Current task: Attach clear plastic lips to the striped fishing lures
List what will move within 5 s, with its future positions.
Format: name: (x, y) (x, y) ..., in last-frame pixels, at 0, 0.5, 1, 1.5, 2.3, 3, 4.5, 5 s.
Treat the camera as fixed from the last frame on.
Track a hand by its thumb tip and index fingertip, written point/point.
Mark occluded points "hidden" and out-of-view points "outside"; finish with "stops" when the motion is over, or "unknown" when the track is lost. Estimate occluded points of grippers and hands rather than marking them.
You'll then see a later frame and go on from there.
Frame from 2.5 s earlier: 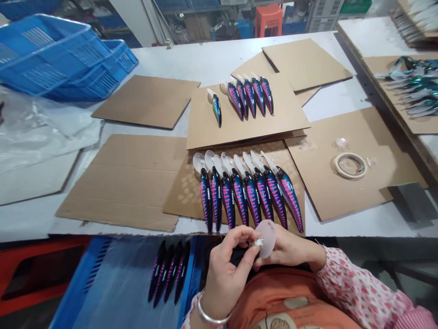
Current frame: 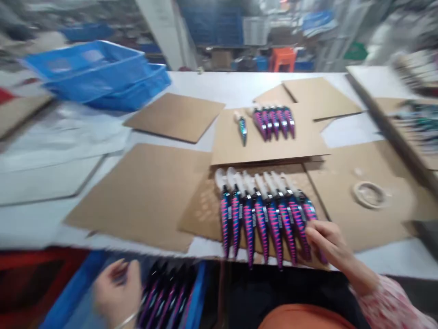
pink-striped blue fishing lure: (226, 219) (222, 208) (250, 247) (267, 252) (281, 259) (286, 272) (289, 277) (287, 278)
left hand: (143, 257)/(132, 255) (225, 196)/(218, 199) (279, 251)/(266, 241) (288, 251)/(277, 242) (294, 262)/(275, 248) (297, 299)/(292, 283) (291, 271)/(288, 259) (290, 267)/(281, 253)
right hand: (301, 229)/(309, 249) (340, 171)/(341, 166) (330, 201)/(324, 202) (310, 283)/(301, 245) (307, 249)/(300, 241) (303, 299)/(285, 271) (285, 302)/(289, 286) (283, 309)/(288, 288)

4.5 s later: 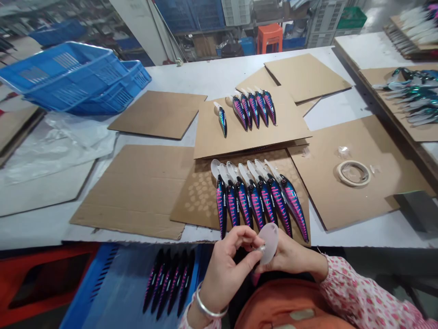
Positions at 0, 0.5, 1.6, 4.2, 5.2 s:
pink-striped blue fishing lure: (265, 255) (265, 256) (261, 255) hidden (135, 284)
pink-striped blue fishing lure: (221, 205) (221, 205) (221, 205) (225, 228) (259, 235)
left hand: (259, 249)/(257, 239) (259, 246)/(253, 235) (252, 251)/(252, 239) (241, 233)/(237, 221) (266, 241)/(250, 227)
right hand: (254, 276)/(263, 263) (255, 282)/(264, 264) (251, 275)/(252, 265) (303, 164)/(301, 164) (272, 221)/(266, 212)

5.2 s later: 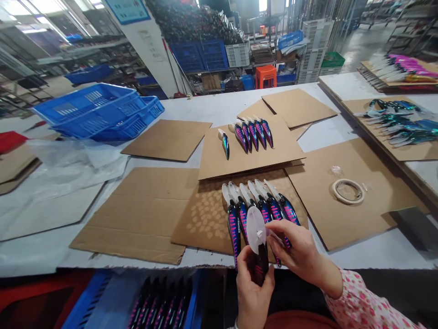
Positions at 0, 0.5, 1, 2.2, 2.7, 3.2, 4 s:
pink-striped blue fishing lure: (261, 256) (259, 258) (267, 259) (264, 266) (268, 274) (269, 273) (265, 272)
left hand: (268, 263)/(252, 248) (267, 273)/(257, 248) (251, 268)/(242, 257) (258, 262)/(260, 253) (262, 266)/(255, 248) (260, 264)/(255, 248) (254, 269)/(255, 259)
right hand: (272, 238)/(266, 229) (266, 263)/(267, 221) (253, 273)/(265, 266) (251, 285)/(260, 279) (256, 310)/(261, 287) (261, 310)/(267, 287) (257, 301)/(261, 291)

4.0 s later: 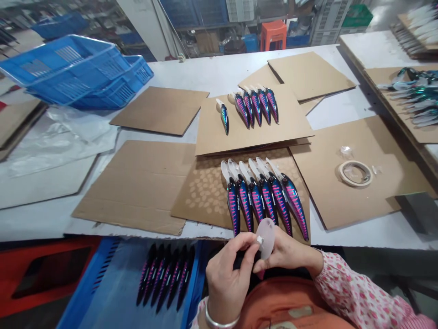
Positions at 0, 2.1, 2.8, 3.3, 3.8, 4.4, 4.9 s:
pink-striped blue fishing lure: (264, 250) hidden hidden hidden (138, 272) stops
pink-striped blue fishing lure: (233, 204) (233, 204) (259, 212) (289, 222) (267, 238) (268, 241) (271, 252)
small clear plastic piece: (346, 152) (346, 152) (337, 153) (289, 217) (282, 210) (270, 220) hidden
right hand: (254, 275)/(258, 264) (319, 169)/(318, 180) (343, 153)/(339, 153) (291, 215)/(285, 217) (286, 217)/(285, 208) (273, 224)/(271, 217) (272, 258)/(265, 219)

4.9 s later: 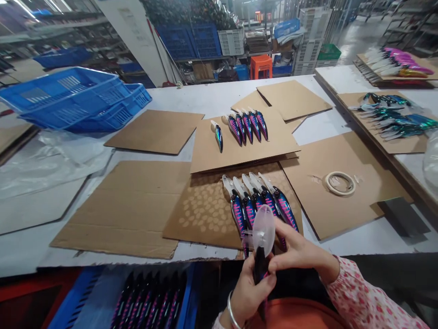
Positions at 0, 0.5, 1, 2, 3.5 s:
pink-striped blue fishing lure: (261, 259) (265, 254) (267, 253) hidden (271, 257)
left hand: (276, 271)/(273, 262) (254, 252)/(248, 239) (257, 251)/(256, 242) (269, 257)/(262, 239) (264, 255)/(260, 247)
right hand: (267, 270)/(259, 232) (252, 265)/(260, 257) (253, 264)/(257, 258) unknown

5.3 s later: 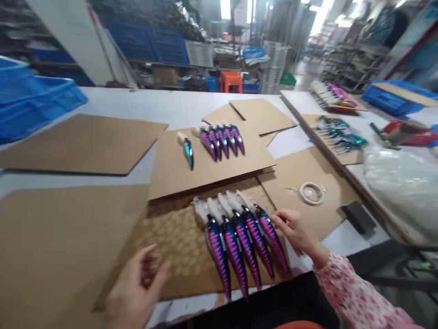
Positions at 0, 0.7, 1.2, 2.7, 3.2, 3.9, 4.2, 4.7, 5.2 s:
pink-striped blue fishing lure: (218, 249) (213, 278) (250, 274) (256, 287) (256, 286) (259, 304) (261, 307) (260, 303) (258, 303)
left hand: (166, 263)/(152, 251) (211, 280)/(213, 261) (259, 292)/(245, 267) (243, 284)/(239, 271) (246, 295)/(256, 277) (257, 295)/(247, 273) (256, 297)/(249, 275) (251, 296)/(251, 286) (247, 301)/(250, 289)
right hand: (274, 216)/(277, 227) (281, 203)/(284, 206) (269, 245)/(264, 237) (242, 320)/(251, 301) (242, 327)/(246, 307) outside/(247, 321) outside/(250, 319) outside/(246, 319) outside/(244, 321)

